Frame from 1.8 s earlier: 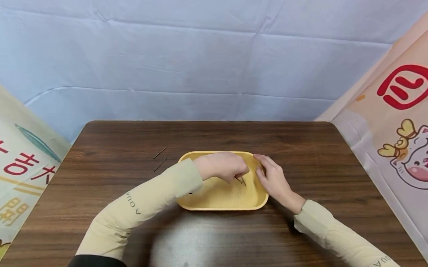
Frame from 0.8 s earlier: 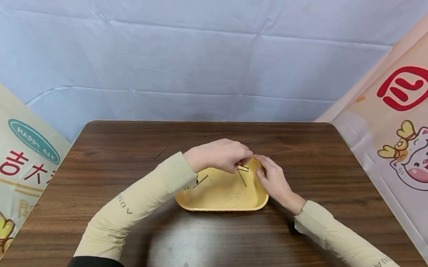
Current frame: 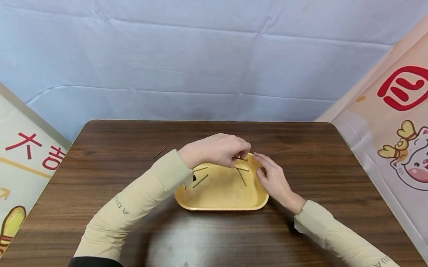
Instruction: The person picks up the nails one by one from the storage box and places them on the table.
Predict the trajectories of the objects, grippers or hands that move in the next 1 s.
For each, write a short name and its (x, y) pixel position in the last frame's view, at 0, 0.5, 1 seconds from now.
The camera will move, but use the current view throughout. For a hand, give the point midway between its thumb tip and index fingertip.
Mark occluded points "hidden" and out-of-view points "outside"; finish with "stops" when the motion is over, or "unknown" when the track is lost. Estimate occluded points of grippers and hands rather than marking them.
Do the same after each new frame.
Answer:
left hand: (240, 157) (238, 153) (236, 148)

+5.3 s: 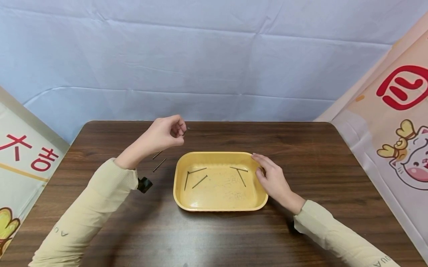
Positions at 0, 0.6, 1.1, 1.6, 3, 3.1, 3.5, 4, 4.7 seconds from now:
thin dark metal nail: (185, 130) (177, 133) (172, 135) (165, 136) (154, 146) (153, 148) (149, 150) (145, 154) (143, 159)
left hand: (187, 136) (180, 137) (175, 139) (170, 141) (159, 149) (159, 149) (155, 152) (151, 155) (150, 160)

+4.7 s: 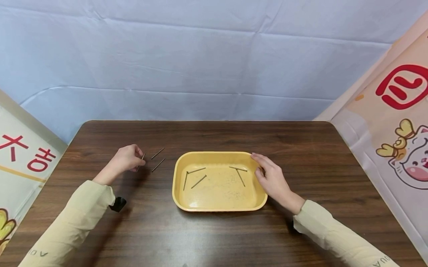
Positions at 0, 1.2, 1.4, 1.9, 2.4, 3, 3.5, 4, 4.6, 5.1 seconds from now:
thin dark metal nail: (142, 159) (139, 168) (139, 169) (138, 173) stops
left hand: (148, 160) (145, 169) (144, 169) (145, 166) (146, 161) (153, 157) (157, 156) (162, 154) (167, 153) (173, 150)

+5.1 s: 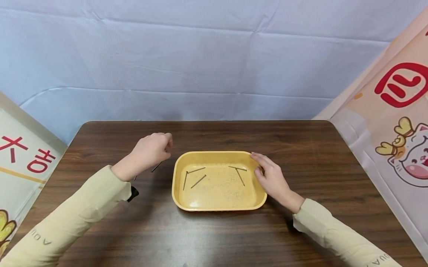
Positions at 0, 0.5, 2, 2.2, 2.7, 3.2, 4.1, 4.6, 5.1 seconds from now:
left hand: (173, 150) (178, 145) (199, 135) (201, 135) (210, 136) (221, 137) (237, 145) (243, 150) (246, 155)

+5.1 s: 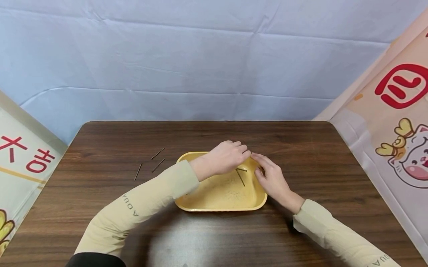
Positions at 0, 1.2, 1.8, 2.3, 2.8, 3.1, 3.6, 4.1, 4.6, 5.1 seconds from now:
left hand: (247, 156) (248, 165) (247, 174) (250, 180) (248, 181) (248, 182) (248, 180) (248, 176) (247, 173) (248, 167)

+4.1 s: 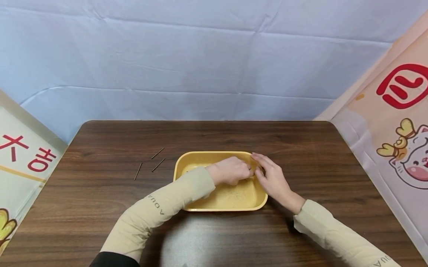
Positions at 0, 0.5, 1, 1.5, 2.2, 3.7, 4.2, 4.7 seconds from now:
left hand: (248, 176) (247, 173) (248, 167) (249, 161) (241, 152) (233, 143) (230, 141) (224, 138)

